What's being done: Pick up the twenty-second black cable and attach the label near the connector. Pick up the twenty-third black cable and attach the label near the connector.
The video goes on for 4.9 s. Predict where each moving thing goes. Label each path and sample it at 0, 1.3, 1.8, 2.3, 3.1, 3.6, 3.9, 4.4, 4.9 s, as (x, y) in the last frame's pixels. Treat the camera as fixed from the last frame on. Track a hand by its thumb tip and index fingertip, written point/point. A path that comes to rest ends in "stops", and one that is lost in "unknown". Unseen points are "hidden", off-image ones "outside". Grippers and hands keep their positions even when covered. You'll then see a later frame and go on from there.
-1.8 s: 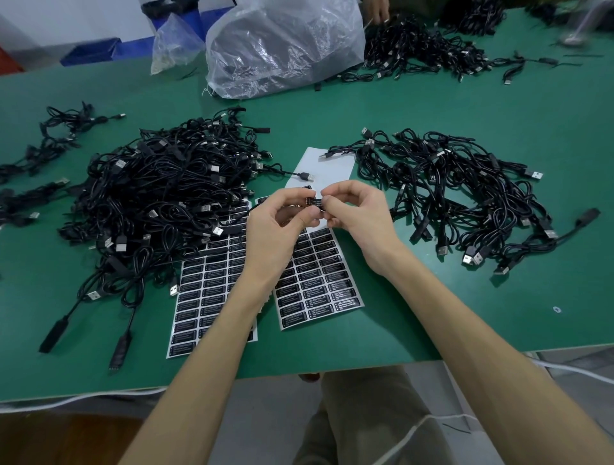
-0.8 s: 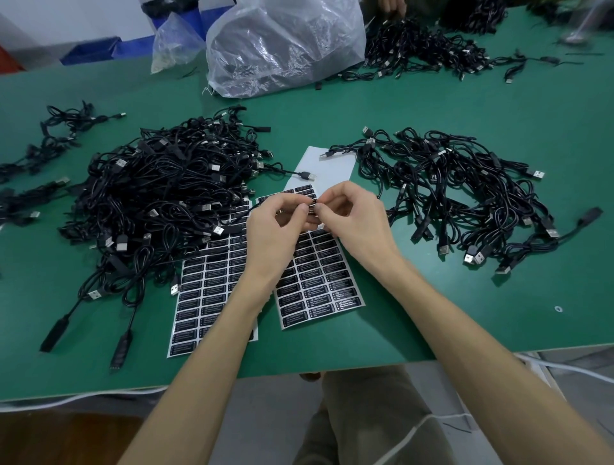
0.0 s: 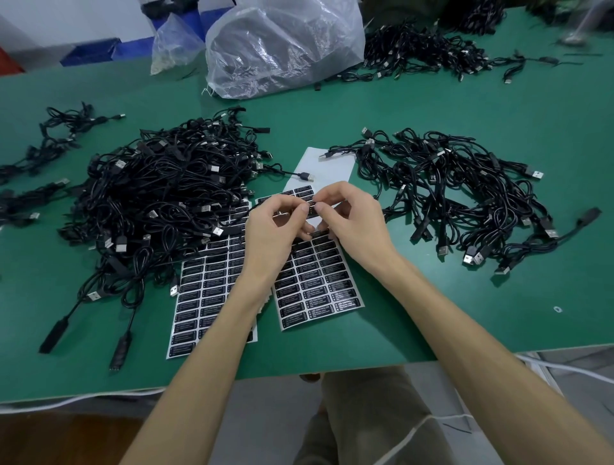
black USB cable: (317, 211) (313, 211) (313, 211) (362, 188) hidden hidden hidden hidden hidden
black USB cable: hidden hidden hidden hidden (213, 211) (259, 202) (289, 196) (340, 186) (325, 210)
left hand: (306, 207)/(307, 208) (304, 207)/(305, 206) (305, 206)/(306, 204) (324, 226)/(320, 213) (201, 205)/(203, 205) (285, 156)/(286, 156) (358, 218)/(356, 214) (314, 264)/(303, 232) (256, 263)/(294, 220)
right hand: (319, 205)/(315, 204) (317, 209)/(315, 204) (319, 208)/(316, 204) (363, 196)/(362, 183) (341, 202)/(333, 198) (338, 188)/(331, 200) (336, 179)/(317, 202) (338, 192)/(331, 185) (321, 214)/(313, 207)

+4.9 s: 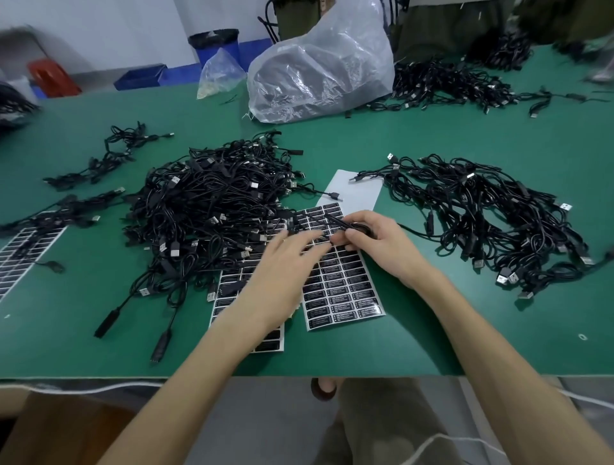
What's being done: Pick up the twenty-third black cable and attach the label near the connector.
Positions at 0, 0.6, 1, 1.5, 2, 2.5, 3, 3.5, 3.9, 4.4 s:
black USB cable: (353, 227) (366, 219) (367, 193) (354, 227) (368, 195) (382, 208) (359, 220) (364, 214) (364, 213) (368, 209)
sheet of black labels: (336, 268) (336, 268) (336, 268) (336, 268) (336, 268) (336, 268) (336, 268) (350, 256) stops
left hand: (288, 272)/(325, 234) (292, 256)/(303, 243) (307, 186)/(307, 191) (299, 193)/(297, 196) (297, 195)/(296, 181) (316, 206)/(323, 200) (342, 211)/(343, 208) (357, 235)/(343, 215) stops
right hand: (350, 231)/(342, 224) (361, 221)/(356, 219) (375, 203)/(365, 200) (347, 227)/(340, 212) (370, 206)/(371, 186) (388, 218)/(401, 185) (360, 216)/(355, 222) (375, 207)/(368, 219) (374, 206)/(366, 219) (380, 203)/(375, 220)

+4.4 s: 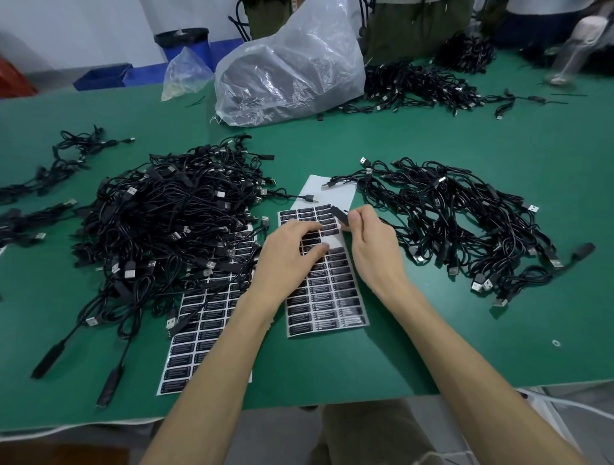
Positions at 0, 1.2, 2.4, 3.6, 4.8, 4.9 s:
black USB cable: (342, 218) (346, 212) (332, 217) (318, 232) (315, 240) (314, 240)
sheet of black labels: (322, 273) (313, 287) stops
left hand: (328, 241)/(319, 223) (342, 248)/(317, 216) (322, 228)/(325, 223) stops
right hand: (353, 211)/(349, 229) (358, 208)/(349, 224) (343, 214)/(337, 227) (327, 226)/(325, 236) (324, 233)/(315, 237) (323, 235)/(314, 234)

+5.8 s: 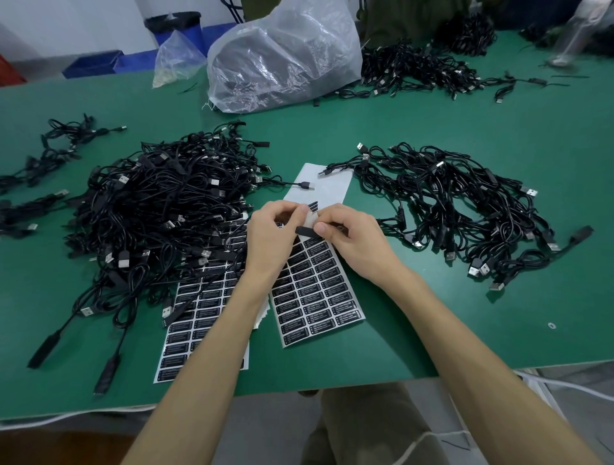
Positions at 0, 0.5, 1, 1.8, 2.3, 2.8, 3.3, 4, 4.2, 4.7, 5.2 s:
black USB cable: (308, 232) (319, 214) (322, 221) (324, 217) (321, 218) (320, 222) (324, 227) (323, 228) (325, 231) (324, 231) (320, 221)
small black label: (313, 206) (309, 199) (318, 211) (335, 189) (328, 194) (326, 202) (330, 198) (322, 200) (327, 199) (323, 207) (319, 202)
left hand: (303, 207)/(307, 210) (303, 195)/(316, 202) (312, 207)/(320, 218) (308, 207)/(312, 205) (308, 206)/(312, 204) (312, 206)/(318, 204) (321, 213)/(321, 206) (316, 211)/(318, 207) (320, 213)/(321, 210) (317, 214)/(317, 213) (310, 205)/(307, 206)
right hand: (318, 226)/(317, 233) (328, 209)/(325, 219) (320, 217)/(317, 206) (336, 200)/(335, 202) (331, 206)/(335, 205) (329, 211)/(320, 197) (332, 204)/(333, 202) (323, 205)/(326, 203) (326, 206)/(330, 203) (331, 206)/(333, 205) (331, 203)/(333, 203)

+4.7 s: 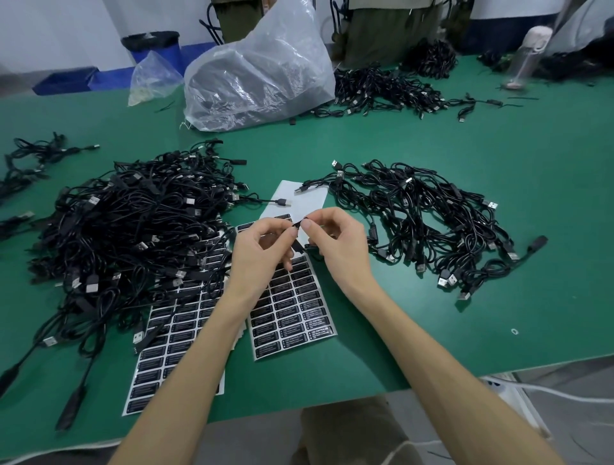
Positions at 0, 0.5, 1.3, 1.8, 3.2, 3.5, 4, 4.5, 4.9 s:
black USB cable: (299, 247) (295, 238) (305, 230) (303, 228) (300, 231) stops
left hand: (293, 231)/(293, 230) (285, 223)/(282, 223) (294, 227)/(288, 223) (303, 236)/(294, 230) (303, 237)/(292, 225) (304, 237)/(293, 225) (303, 235)/(292, 223) stops

